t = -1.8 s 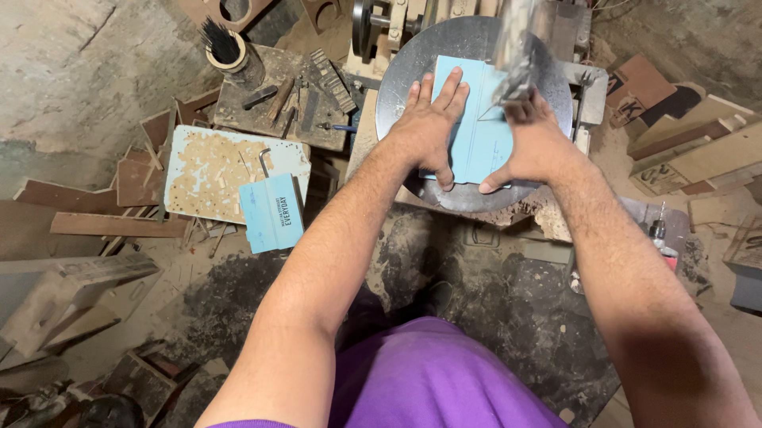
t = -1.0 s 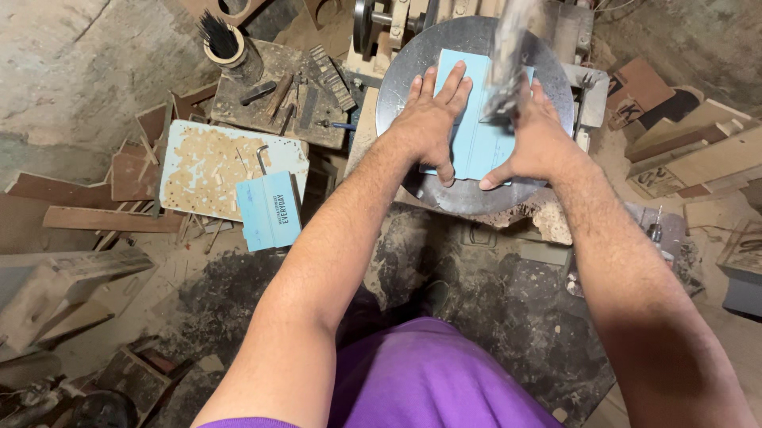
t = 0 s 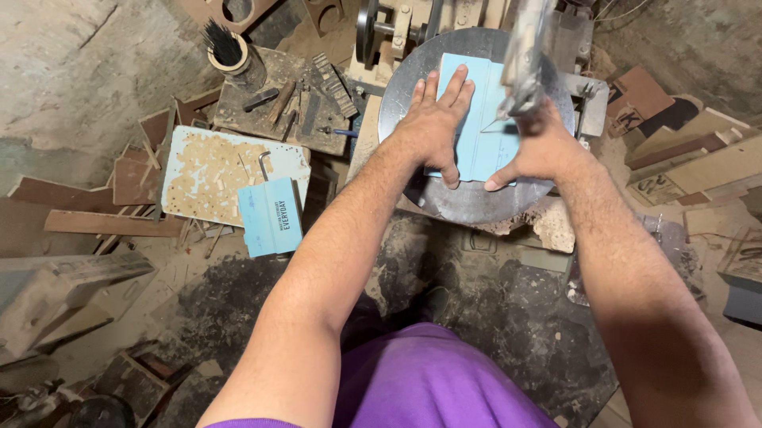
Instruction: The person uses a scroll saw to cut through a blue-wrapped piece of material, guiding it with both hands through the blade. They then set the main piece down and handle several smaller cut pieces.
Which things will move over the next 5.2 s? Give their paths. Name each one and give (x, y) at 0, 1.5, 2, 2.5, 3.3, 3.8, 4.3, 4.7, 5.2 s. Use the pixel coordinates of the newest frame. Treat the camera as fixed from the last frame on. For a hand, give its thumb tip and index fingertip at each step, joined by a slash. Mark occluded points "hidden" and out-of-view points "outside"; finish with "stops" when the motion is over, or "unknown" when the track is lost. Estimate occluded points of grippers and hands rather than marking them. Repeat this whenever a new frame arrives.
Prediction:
light blue paper-covered board: (481, 120) (481, 115) (483, 112) (485, 111) (486, 108) (487, 105) (488, 102) stops
right hand: (487, 191)/(512, 88) (488, 185)/(507, 94) (489, 184)/(501, 120) (490, 181)/(537, 73) (488, 177)/(531, 69) (491, 180)/(522, 67) (490, 177)/(507, 87) (487, 160)/(512, 66) (485, 161)/(514, 72)

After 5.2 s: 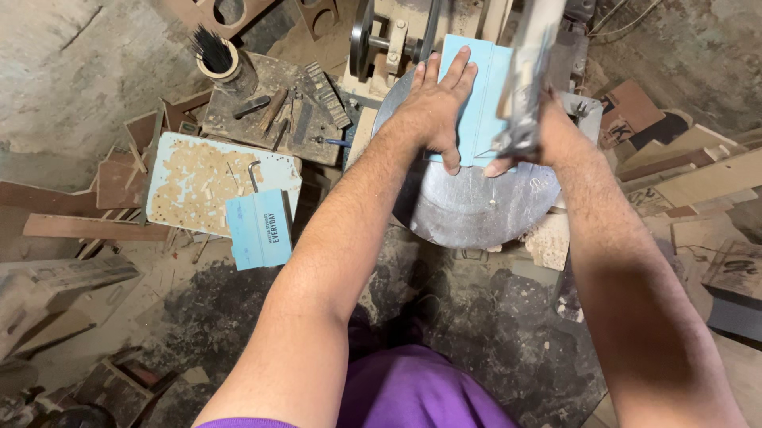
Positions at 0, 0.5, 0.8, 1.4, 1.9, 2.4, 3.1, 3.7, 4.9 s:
light blue paper-covered board: (481, 102) (482, 102) (481, 101) (475, 157) (467, 204) (467, 201) (466, 196) stops
left hand: (443, 171)/(472, 60) (443, 169)/(472, 59) (443, 169)/(473, 60) (431, 222)/(460, 119) (422, 274)/(450, 170) (423, 262)/(451, 167) (424, 256)/(451, 161) stops
right hand: (478, 167)/(507, 80) (485, 166)/(495, 86) (483, 168)/(523, 78) (480, 228)/(488, 145) (469, 274)/(490, 180) (467, 270)/(495, 175) (469, 263)/(495, 167) stops

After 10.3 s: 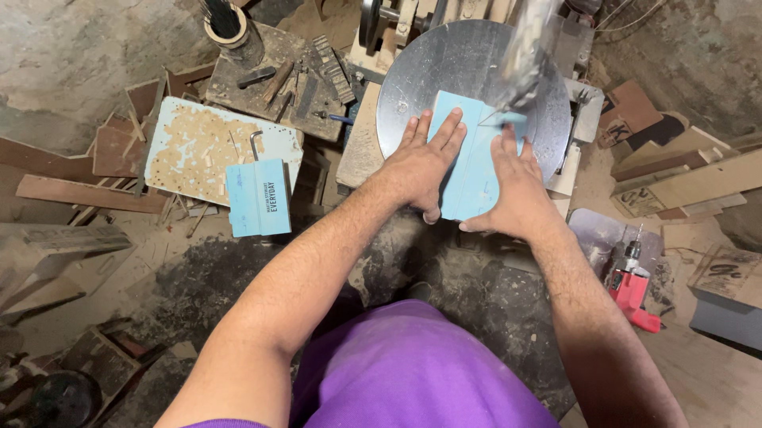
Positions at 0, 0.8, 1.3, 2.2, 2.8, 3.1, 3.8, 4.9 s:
light blue paper-covered board: (472, 158) (476, 150) (477, 145) (478, 138) (479, 135) (480, 132) (483, 127) (485, 120)
left hand: (419, 219)/(459, 123) (426, 213)/(464, 114) (429, 207)/(466, 108) (429, 199)/(469, 101) (429, 197)/(470, 97) (431, 196)/(470, 94) (431, 192)/(473, 90) (437, 184)/(477, 81)
right hand: (468, 230)/(502, 140) (475, 221)/(506, 128) (477, 216)/(503, 129) (473, 210)/(495, 129) (475, 207)/(501, 117) (477, 204)/(506, 117) (477, 202)/(505, 117) (483, 194)/(511, 101)

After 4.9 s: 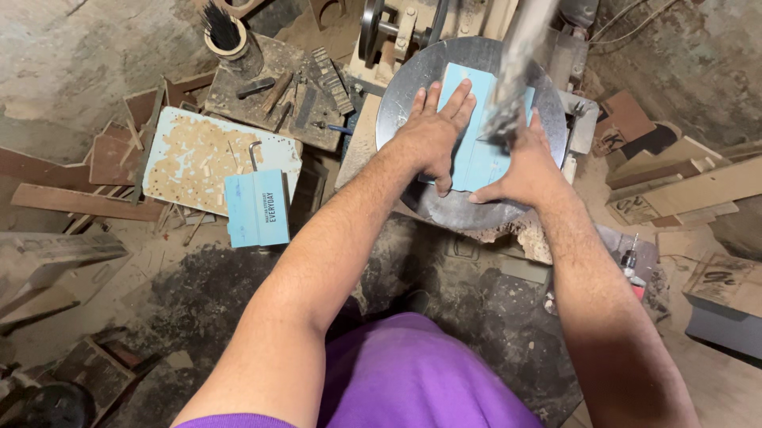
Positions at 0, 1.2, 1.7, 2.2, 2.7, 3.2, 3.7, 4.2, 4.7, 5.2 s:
light blue paper-covered board: (479, 131) (479, 124) (481, 120) (483, 118) (484, 116) (484, 112) (484, 112) (486, 108) stops
right hand: (477, 203)/(503, 113) (474, 194)/(513, 100) (472, 192)/(521, 91) (478, 189)/(510, 114) (477, 185)/(514, 100) (484, 187)/(497, 135) (476, 186)/(518, 89) (476, 183)/(511, 85) (478, 180)/(496, 112) (475, 176)/(518, 79)

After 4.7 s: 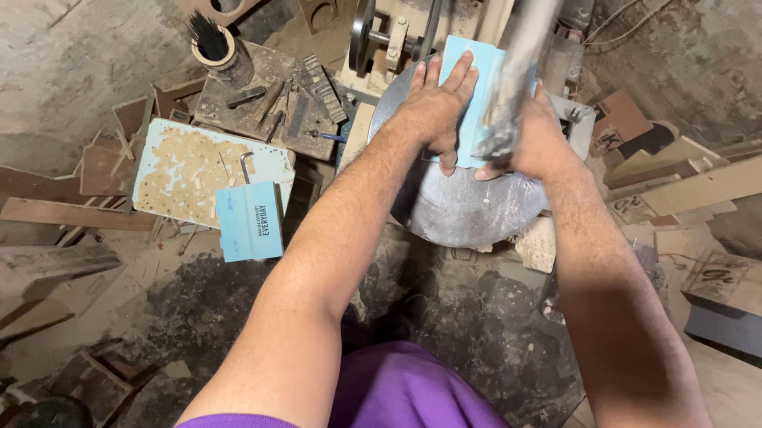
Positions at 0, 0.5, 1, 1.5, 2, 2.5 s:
light blue paper-covered board: (481, 105) (485, 102) (486, 98) (486, 98) (488, 96) (475, 150)
left hand: (439, 172)/(472, 65) (441, 169)/(476, 61) (441, 166)/(478, 59) (442, 163)/(478, 59) (442, 162)/(481, 57) (429, 217)/(465, 116)
right hand: (476, 179)/(492, 110) (472, 175)/(514, 76) (520, 149)/(530, 74) (472, 157)/(503, 88) (492, 150)/(529, 75) (467, 224)/(492, 138)

